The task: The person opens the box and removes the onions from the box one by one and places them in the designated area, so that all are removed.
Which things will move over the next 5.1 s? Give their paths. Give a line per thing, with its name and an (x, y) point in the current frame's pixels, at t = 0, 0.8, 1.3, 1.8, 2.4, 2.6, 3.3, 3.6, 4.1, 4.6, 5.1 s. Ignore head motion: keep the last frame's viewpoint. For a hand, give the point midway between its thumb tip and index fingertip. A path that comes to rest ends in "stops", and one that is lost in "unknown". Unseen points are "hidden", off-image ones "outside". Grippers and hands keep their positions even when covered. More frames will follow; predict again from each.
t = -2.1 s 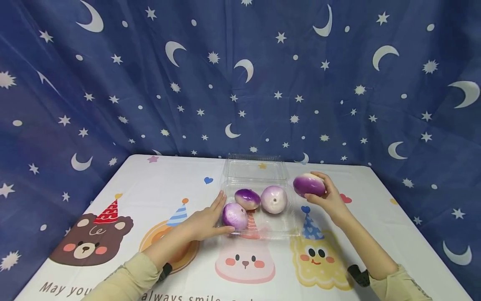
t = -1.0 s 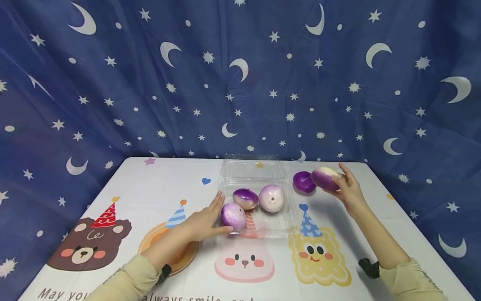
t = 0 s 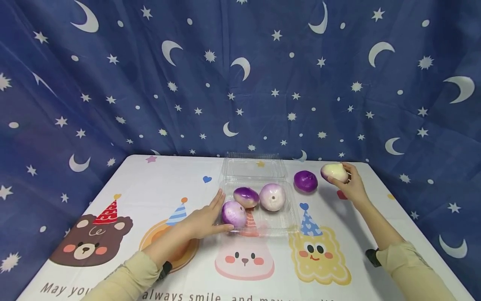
purple and cream onion: (334, 173) (330, 178) (329, 181) (328, 183) (331, 184) stops
right hand: (335, 170) (330, 176) (329, 179) (329, 182) (331, 179) (332, 178) (330, 173) (315, 175) (295, 178) (273, 182) (261, 182)

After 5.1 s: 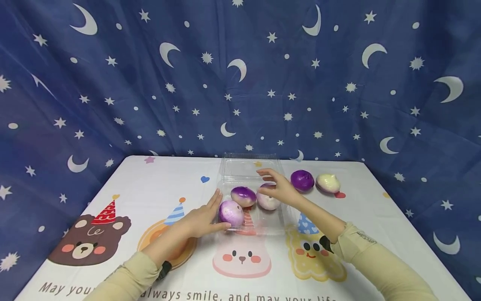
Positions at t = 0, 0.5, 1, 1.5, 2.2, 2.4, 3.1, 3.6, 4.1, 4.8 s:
purple and cream onion: (243, 196) (243, 196) (242, 195) (243, 195) (248, 193) (254, 190) (278, 184) (298, 183) (319, 180) (340, 183)
right hand: (257, 181) (246, 189) (241, 194) (241, 193) (251, 189) (257, 186) (285, 181) (303, 179) (326, 178) (349, 181)

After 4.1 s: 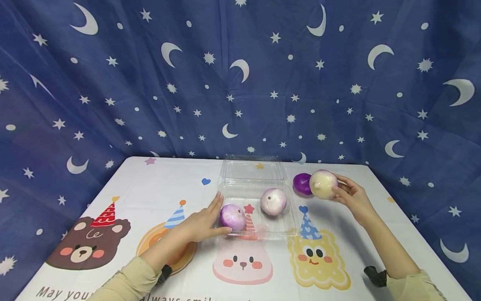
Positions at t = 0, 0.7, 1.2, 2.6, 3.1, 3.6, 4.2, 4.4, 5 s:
purple and cream onion: (323, 184) (344, 187) (361, 191) hidden hidden (354, 189) stops
right hand: (330, 182) (354, 185) (372, 187) unknown

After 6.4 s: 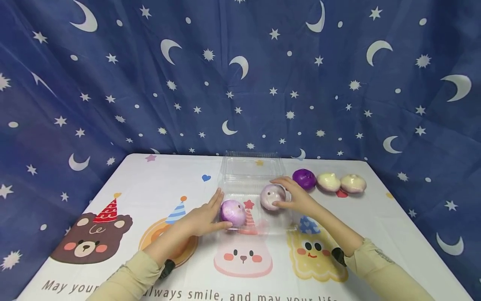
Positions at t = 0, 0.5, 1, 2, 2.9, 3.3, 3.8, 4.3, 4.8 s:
lilac and white onion: (273, 197) (271, 198) (271, 199) (271, 198) (273, 194) (277, 194) (285, 191) (287, 189) (294, 191)
right hand: (271, 192) (264, 199) (266, 203) (268, 201) (268, 195) (271, 196) (278, 190) (285, 190) (296, 190)

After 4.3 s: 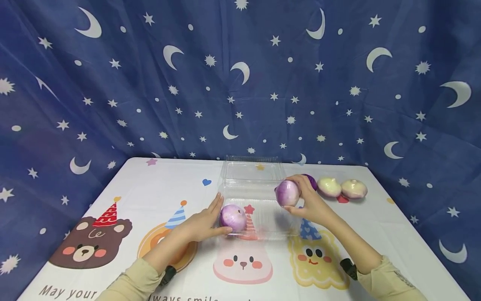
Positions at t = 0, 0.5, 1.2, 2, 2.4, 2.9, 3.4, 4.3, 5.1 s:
lilac and white onion: (288, 194) (295, 195) (310, 197) (308, 203) (306, 205) (308, 205) (310, 206) stops
right hand: (285, 194) (297, 195) (309, 196) (308, 204) (307, 205) (308, 206) (309, 207) (308, 200) (287, 192)

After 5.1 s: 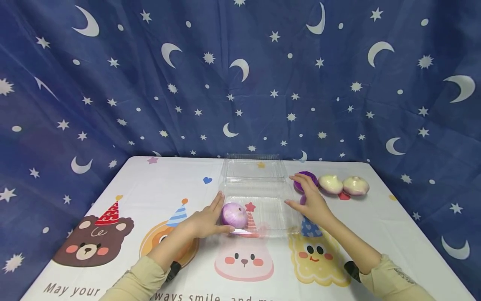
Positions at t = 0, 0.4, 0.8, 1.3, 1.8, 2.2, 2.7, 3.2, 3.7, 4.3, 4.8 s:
violet and pale pink onion: (234, 216) (234, 216) (234, 216) (234, 216) (234, 216) (233, 216) (234, 215) (240, 209) (246, 206) (255, 197) (269, 190)
right hand: (287, 190) (268, 194) (253, 195) (236, 199) (231, 205) (227, 210) (227, 210) (233, 203) (240, 198) (250, 189) (264, 183)

